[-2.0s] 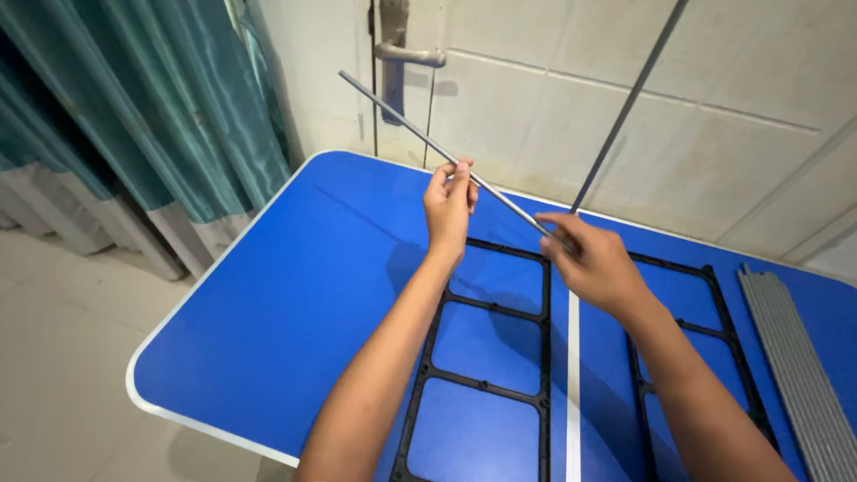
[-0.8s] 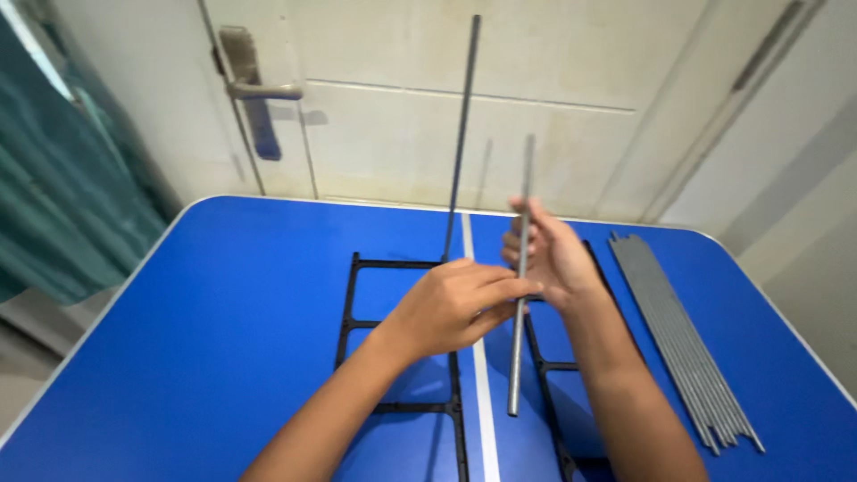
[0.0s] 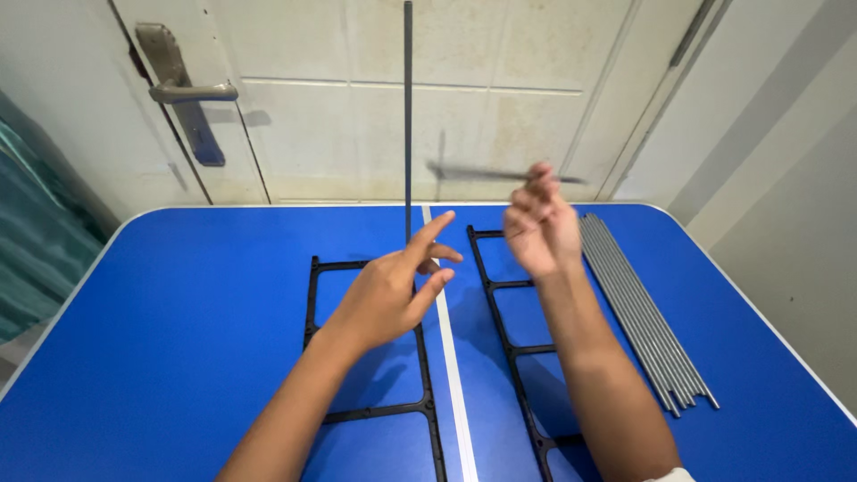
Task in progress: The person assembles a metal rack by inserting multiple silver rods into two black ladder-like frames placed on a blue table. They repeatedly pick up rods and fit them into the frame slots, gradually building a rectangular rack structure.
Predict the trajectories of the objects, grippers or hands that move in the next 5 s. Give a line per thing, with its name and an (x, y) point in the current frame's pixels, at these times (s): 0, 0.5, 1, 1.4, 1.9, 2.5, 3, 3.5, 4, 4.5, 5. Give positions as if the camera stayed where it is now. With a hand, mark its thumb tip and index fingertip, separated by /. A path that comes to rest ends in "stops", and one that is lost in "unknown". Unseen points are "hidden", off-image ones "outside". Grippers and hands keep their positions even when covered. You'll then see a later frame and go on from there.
silver metal rod: (516, 175) (744, 163) (672, 190) (657, 296) (634, 291) hidden hidden hidden hidden hidden hidden
silver metal rod: (408, 131) (408, 131) (408, 131) (408, 131) (408, 131) (408, 131) (408, 131) (408, 131) (408, 124) (419, 124) (420, 116)
black ladder-like plastic frame: (368, 407) (368, 407) (368, 407) (368, 407) (368, 407) (368, 407) (380, 391) (380, 384) (372, 408) (378, 404) (379, 404)
left hand: (450, 276)/(449, 211) (434, 276)/(433, 228) (435, 307)/(435, 278) (434, 334)/(438, 297) (441, 332)/(438, 295) (438, 330)/(435, 297) (420, 290)/(417, 279) (414, 293)/(397, 256) (411, 321)/(401, 258) (417, 306)/(399, 261) (417, 306)/(400, 262)
right hand: (548, 171)/(547, 164) (724, 167)/(715, 154) (681, 210)/(683, 200) (659, 296)/(660, 289) (634, 294)/(646, 295) (612, 302)/(646, 293) (561, 283)/(559, 274) (421, 247)/(428, 218) (412, 248)/(407, 232) (415, 249)/(422, 242) (417, 244)/(414, 231)

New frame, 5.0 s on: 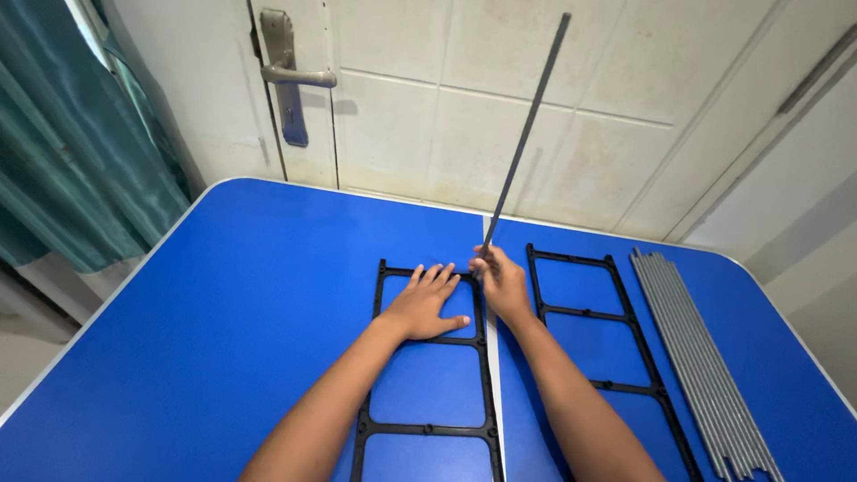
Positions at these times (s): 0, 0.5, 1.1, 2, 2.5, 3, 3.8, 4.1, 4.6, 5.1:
silver metal rod: (524, 138) (408, 190) (499, 203) (506, 327) (486, 240) (551, 282) (629, 200) (626, 190) (667, 189) (641, 218)
left hand: (467, 324)/(456, 275) (456, 266)/(429, 228) (375, 181)/(387, 182) (397, 196)/(410, 201) (431, 227)/(432, 235) (544, 343)/(561, 293) (523, 269)/(445, 164) (523, 268)/(452, 168) (480, 231)/(439, 171) (580, 325)/(580, 258)
right hand: (478, 261)/(477, 248) (495, 249)/(492, 235) (633, 209)/(625, 210) (538, 390)/(509, 364) (641, 241)/(616, 231) (571, 199)/(508, 213) (670, 196)/(637, 177) (631, 207)/(632, 176) (629, 203)/(607, 228) (676, 188)/(633, 213)

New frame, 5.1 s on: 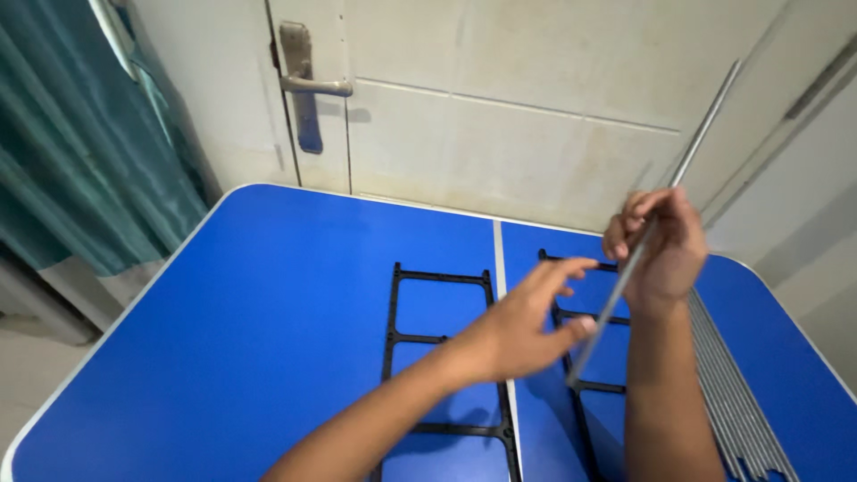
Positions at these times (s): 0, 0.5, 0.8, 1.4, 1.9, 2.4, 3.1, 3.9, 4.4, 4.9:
silver metal rod: (653, 221) (602, 255) (575, 262) (568, 235) (709, 293) (731, 371) hidden hidden hidden hidden
black ladder-like plastic frame: (443, 423) (443, 423) (443, 423) (443, 423) (443, 423) (439, 428) (448, 422) (434, 361) stops
black ladder-like plastic frame: (620, 388) (620, 388) (620, 388) (620, 388) (620, 388) (620, 388) (620, 388) (602, 356) (602, 358) (612, 370)
left hand: (594, 326)/(593, 260) (630, 380)/(641, 325) (619, 367)/(621, 313) (564, 299)/(567, 247) (541, 299)/(541, 265) (494, 336)/(484, 301) (455, 318)/(440, 277) (420, 298)/(397, 260) stops
right hand: (686, 191)/(644, 216) (626, 198)/(593, 171) (592, 212)/(560, 199) (570, 223)/(565, 210) (714, 339)/(725, 309) (753, 403)/(755, 390) (691, 402)/(693, 395) (608, 378)/(618, 345) (609, 380)/(618, 348) (681, 372)/(693, 361)

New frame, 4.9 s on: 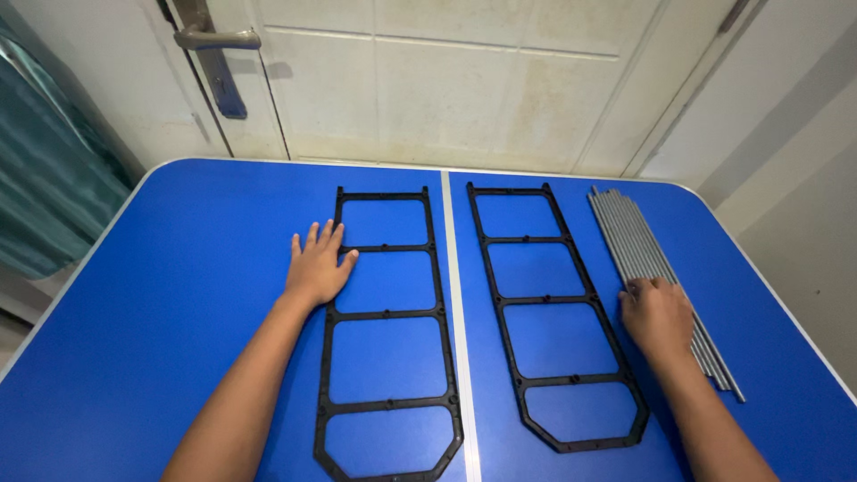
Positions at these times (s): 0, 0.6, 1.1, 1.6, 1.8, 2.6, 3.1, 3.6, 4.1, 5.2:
silver metal rod: hidden (610, 269) (461, 135) (391, 119) (414, 123) (358, 132) (339, 106) stops
silver metal rod: hidden hidden hidden hidden hidden hidden hidden hidden (640, 293) (513, 160)
black ladder-like plastic frame: (387, 315) (409, 337) (467, 372) (474, 382) (474, 385) (474, 385) (471, 383) (439, 360) (395, 337) (455, 383)
left hand: (355, 254)/(338, 223) (376, 271)/(358, 237) (424, 296)/(399, 273) (433, 297)/(407, 280) (433, 299)/(407, 283) (435, 295)/(409, 281) (435, 299)/(412, 273) (406, 284)/(383, 261) (368, 267)/(348, 242) (416, 298)/(400, 266)
right hand: (619, 291)/(629, 279) (618, 285)/(631, 288) (529, 215)/(528, 230) (462, 143)/(435, 183) (467, 160)/(439, 196) (410, 155)/(407, 195) (422, 227)/(425, 216) (614, 262)/(620, 258) (629, 284)/(648, 290) (574, 189)/(579, 195)

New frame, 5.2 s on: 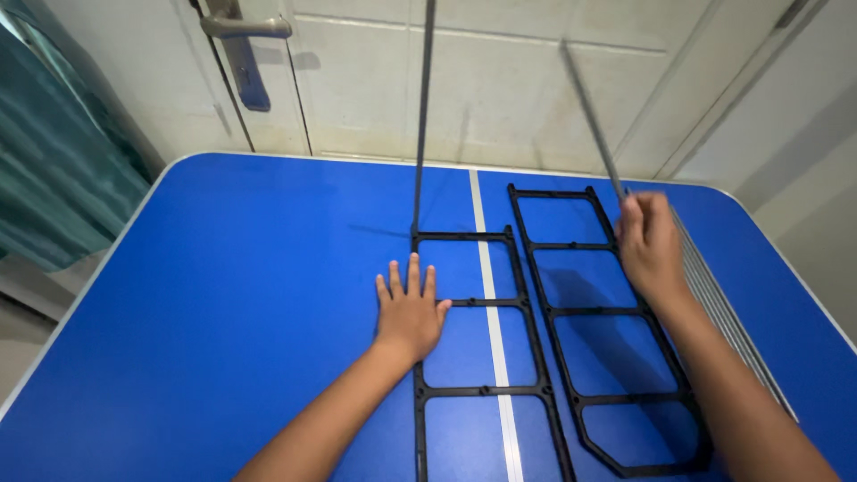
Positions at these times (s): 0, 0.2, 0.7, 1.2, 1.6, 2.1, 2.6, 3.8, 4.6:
silver metal rod: (612, 171) (599, 115) (596, 120) (563, 125) (544, 130) (527, 105) (513, 112) stops
silver metal rod: hidden hidden hidden hidden hidden hidden hidden (657, 287) (662, 241)
black ladder-like plastic frame: (485, 390) (499, 404) (507, 403) (510, 408) (501, 415) (498, 412) (464, 378) (409, 356) (474, 405)
left hand: (446, 301)/(429, 267) (457, 312)/(441, 275) (463, 310)/(443, 276) (467, 314)/(445, 278) (463, 319)/(443, 281) (465, 319)/(440, 278) (439, 292)/(405, 248) (386, 274)/(366, 239) (445, 309)/(431, 272)
right hand: (626, 196)/(628, 202) (617, 138)/(590, 158) (594, 148)/(552, 181) (571, 149)/(538, 187) (536, 151)/(513, 191) (483, 200)/(481, 188) (596, 271)/(598, 260) (656, 294)/(667, 297) (668, 256)/(677, 259)

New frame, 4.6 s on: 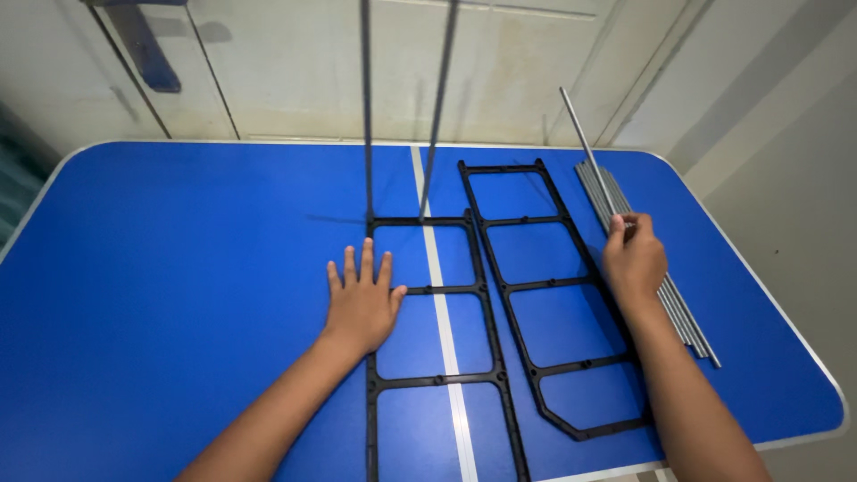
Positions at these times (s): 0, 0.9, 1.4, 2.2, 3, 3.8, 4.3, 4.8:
silver metal rod: (609, 204) (610, 85) (533, 71) (576, 76) (544, 72) (531, 81) (538, 81) (545, 83)
black ladder-like plastic frame: (438, 380) (456, 382) (455, 382) (456, 382) (457, 382) (457, 376) (458, 380) (457, 386)
right hand: (615, 217)/(625, 220) (549, 130)/(530, 172) (491, 145)/(489, 180) (520, 134)/(509, 174) (508, 132)/(507, 174) (479, 139)/(500, 167) (485, 139)/(497, 169) (487, 144)/(509, 171)

